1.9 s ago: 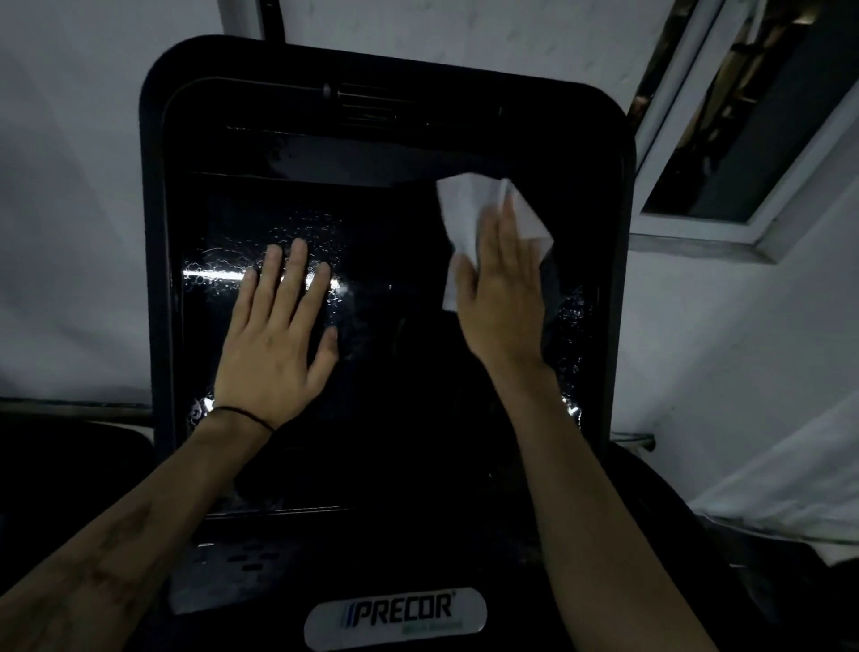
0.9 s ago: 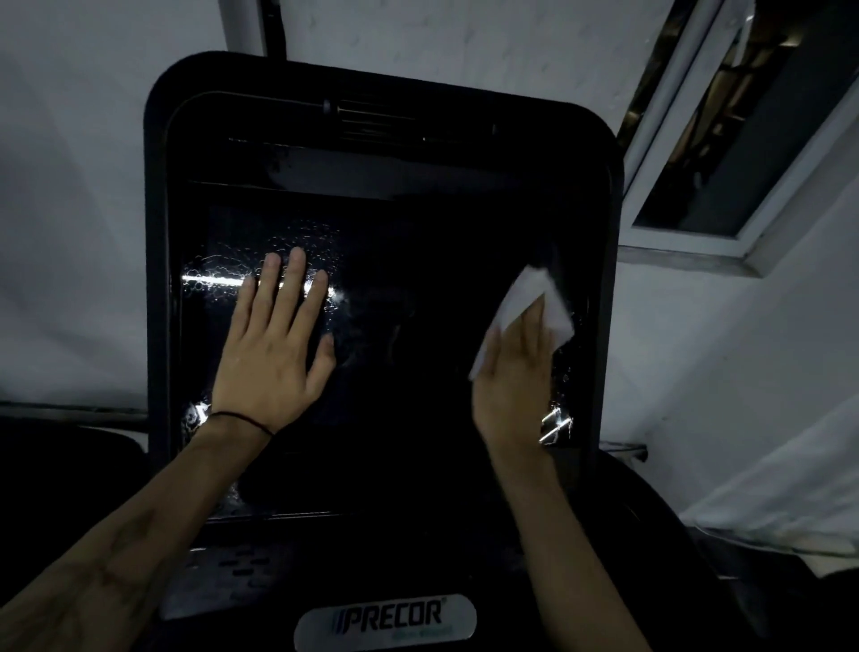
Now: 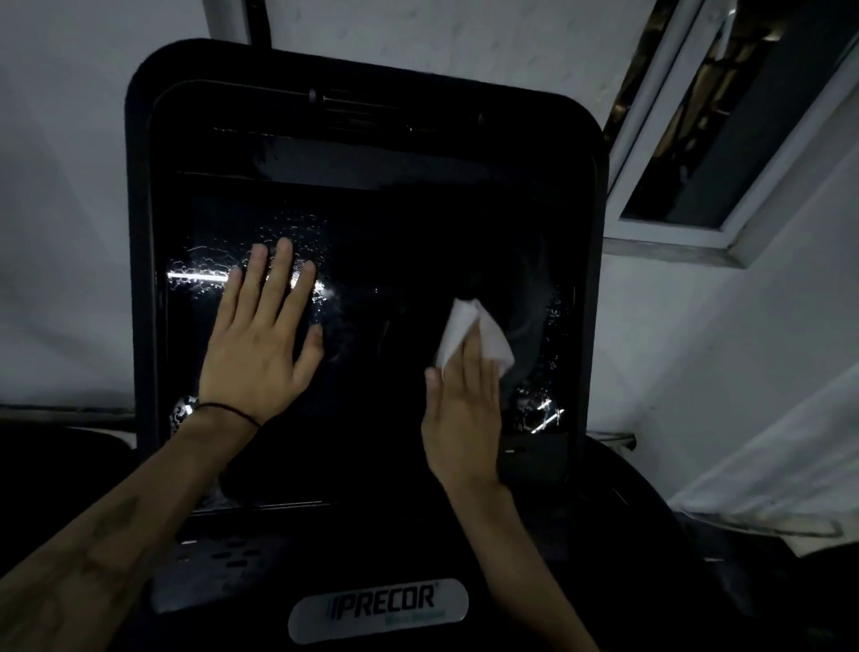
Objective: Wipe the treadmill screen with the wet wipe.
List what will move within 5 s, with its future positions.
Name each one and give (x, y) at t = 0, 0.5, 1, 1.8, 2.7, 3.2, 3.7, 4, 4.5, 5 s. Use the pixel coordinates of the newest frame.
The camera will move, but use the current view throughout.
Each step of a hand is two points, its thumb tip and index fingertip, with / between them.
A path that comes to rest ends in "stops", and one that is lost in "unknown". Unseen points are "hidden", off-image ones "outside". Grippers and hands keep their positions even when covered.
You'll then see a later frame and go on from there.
white wet wipe: (472, 337) (486, 312) (490, 397) (464, 395) (513, 380) (510, 383) (505, 388) (504, 358) (530, 208) (535, 228)
right hand: (435, 371)/(458, 342) (462, 337)/(489, 301) (475, 422)/(491, 384) (440, 425)/(455, 391) (522, 375)/(529, 358) unknown

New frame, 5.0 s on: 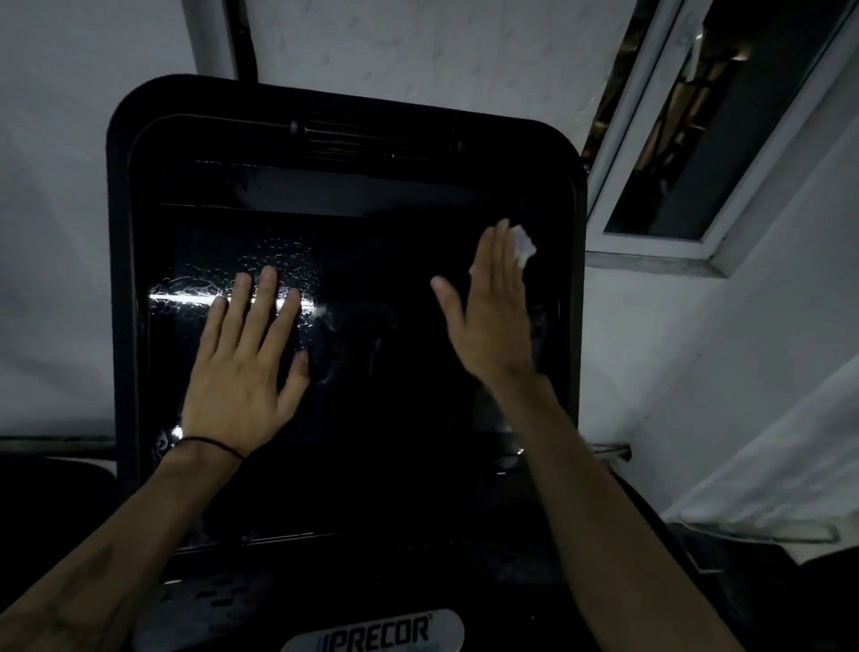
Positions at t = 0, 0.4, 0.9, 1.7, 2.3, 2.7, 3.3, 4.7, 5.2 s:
white wet wipe: (517, 250) (521, 269) (556, 303) (556, 361) (537, 361) (562, 391) (504, 368) (546, 384) (544, 396)
right hand: (438, 279)/(495, 233) (443, 296)/(497, 252) (477, 310)/(534, 284) (468, 364)/(529, 337) (454, 381)/(511, 343) (479, 399)/(538, 370) (417, 399)/(474, 354) (465, 403)/(517, 370) (459, 409)/(516, 380)

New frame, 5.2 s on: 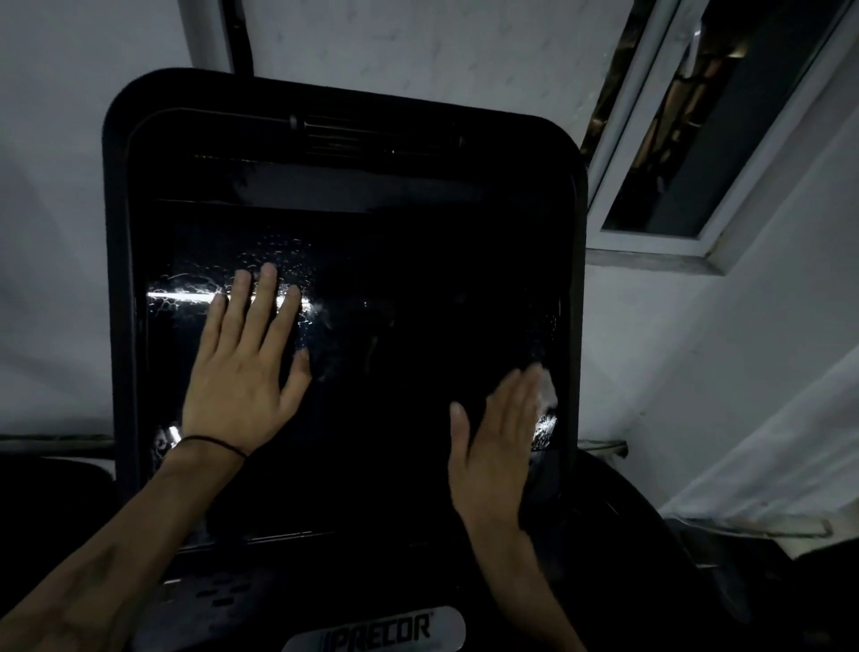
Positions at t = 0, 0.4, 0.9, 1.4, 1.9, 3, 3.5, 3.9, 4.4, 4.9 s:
white wet wipe: (545, 391) (568, 314) (430, 247) (449, 265) (183, 250) (562, 303) (253, 312) (248, 324) (562, 372) (197, 420)
left hand: (300, 347)/(282, 285) (300, 347)/(282, 285) (297, 345)/(286, 283) (116, 396)/(71, 332) (152, 428)/(118, 373) (139, 432)/(108, 367) (102, 426)/(95, 366) (98, 425)/(109, 374) (133, 427)/(101, 369) (113, 425)/(106, 366)
right hand: (460, 404)/(517, 376) (483, 324)/(542, 295) (359, 297)/(397, 236) (360, 277)/(423, 248) (137, 317)/(144, 246) (485, 315)/(542, 282) (126, 343)/(217, 277) (143, 376)/(206, 299) (489, 373)/(546, 351) (111, 484)/(143, 401)

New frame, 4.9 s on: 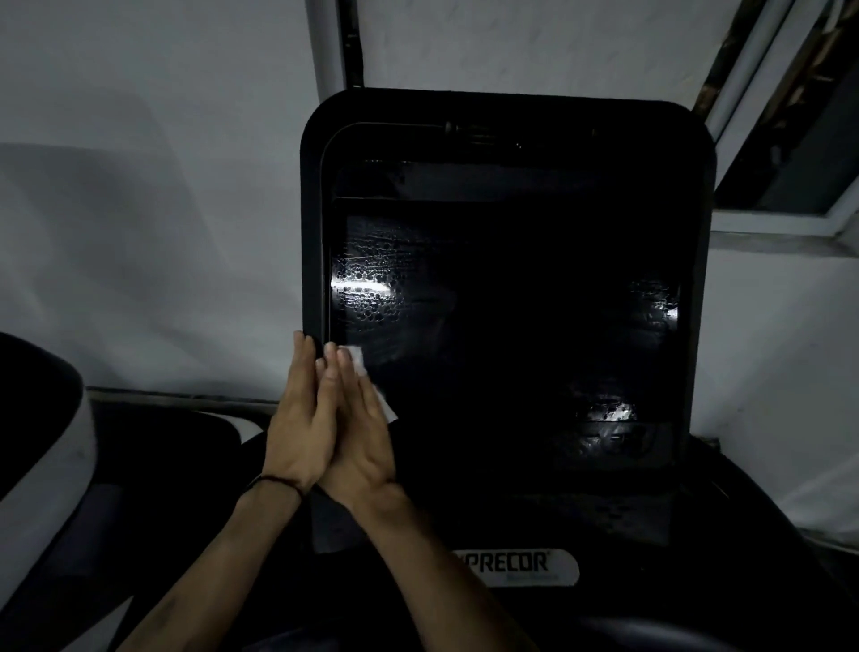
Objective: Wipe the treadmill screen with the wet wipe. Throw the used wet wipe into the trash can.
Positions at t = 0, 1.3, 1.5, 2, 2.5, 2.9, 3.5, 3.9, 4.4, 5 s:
white wet wipe: (364, 375) (353, 428) (377, 426) (685, 428) (387, 435) (364, 432) (428, 400) (457, 397) (603, 384) hidden
left hand: (329, 371)/(306, 329) (322, 366)/(308, 331) (320, 366)/(306, 333) (328, 365)/(304, 333) (329, 372)/(309, 340) (331, 404)/(335, 380) (424, 410)/(418, 385) (455, 384)/(448, 384) (564, 406)/(600, 372) unknown
right hand: (308, 418)/(328, 357) (284, 481)/(317, 409) (314, 473)/(347, 408) (612, 445)/(667, 421) (366, 482)/(353, 425) (374, 436)/(354, 397) (443, 402)/(446, 355) (502, 392)/(517, 342) (662, 418)/(705, 352) unknown

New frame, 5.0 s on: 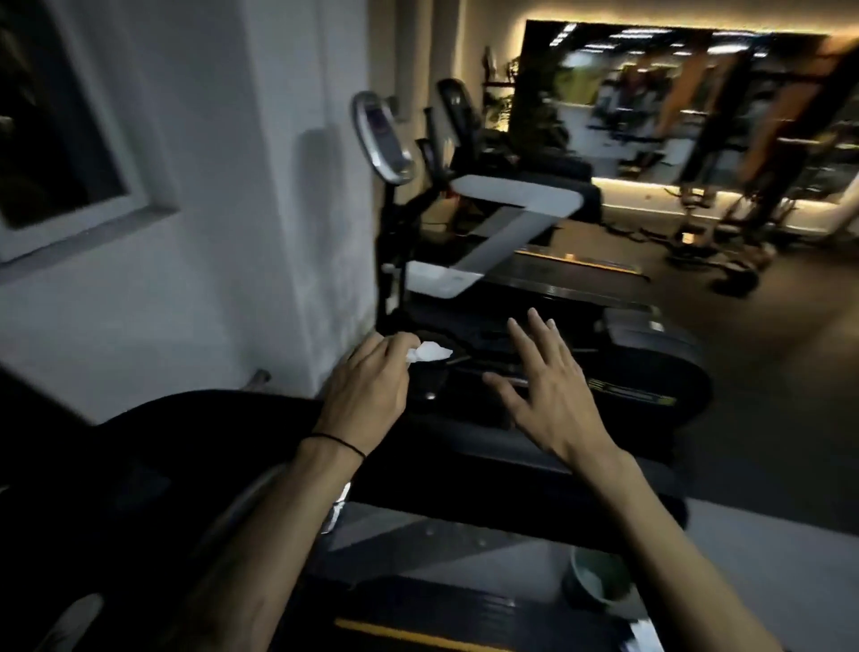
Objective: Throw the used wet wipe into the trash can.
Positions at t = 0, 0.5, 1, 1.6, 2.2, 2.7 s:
white wet wipe: (425, 352) (858, 384) outside outside (691, 510) (622, 554)
left hand: (389, 368)/(406, 352) (805, 396)/(845, 376) (858, 367)/outside (853, 375)/outside (687, 517)/(684, 510) (621, 560)/(616, 552)
right hand: (487, 371)/(512, 321) outside outside outside (712, 516)/(712, 499) (638, 565)/(637, 551)

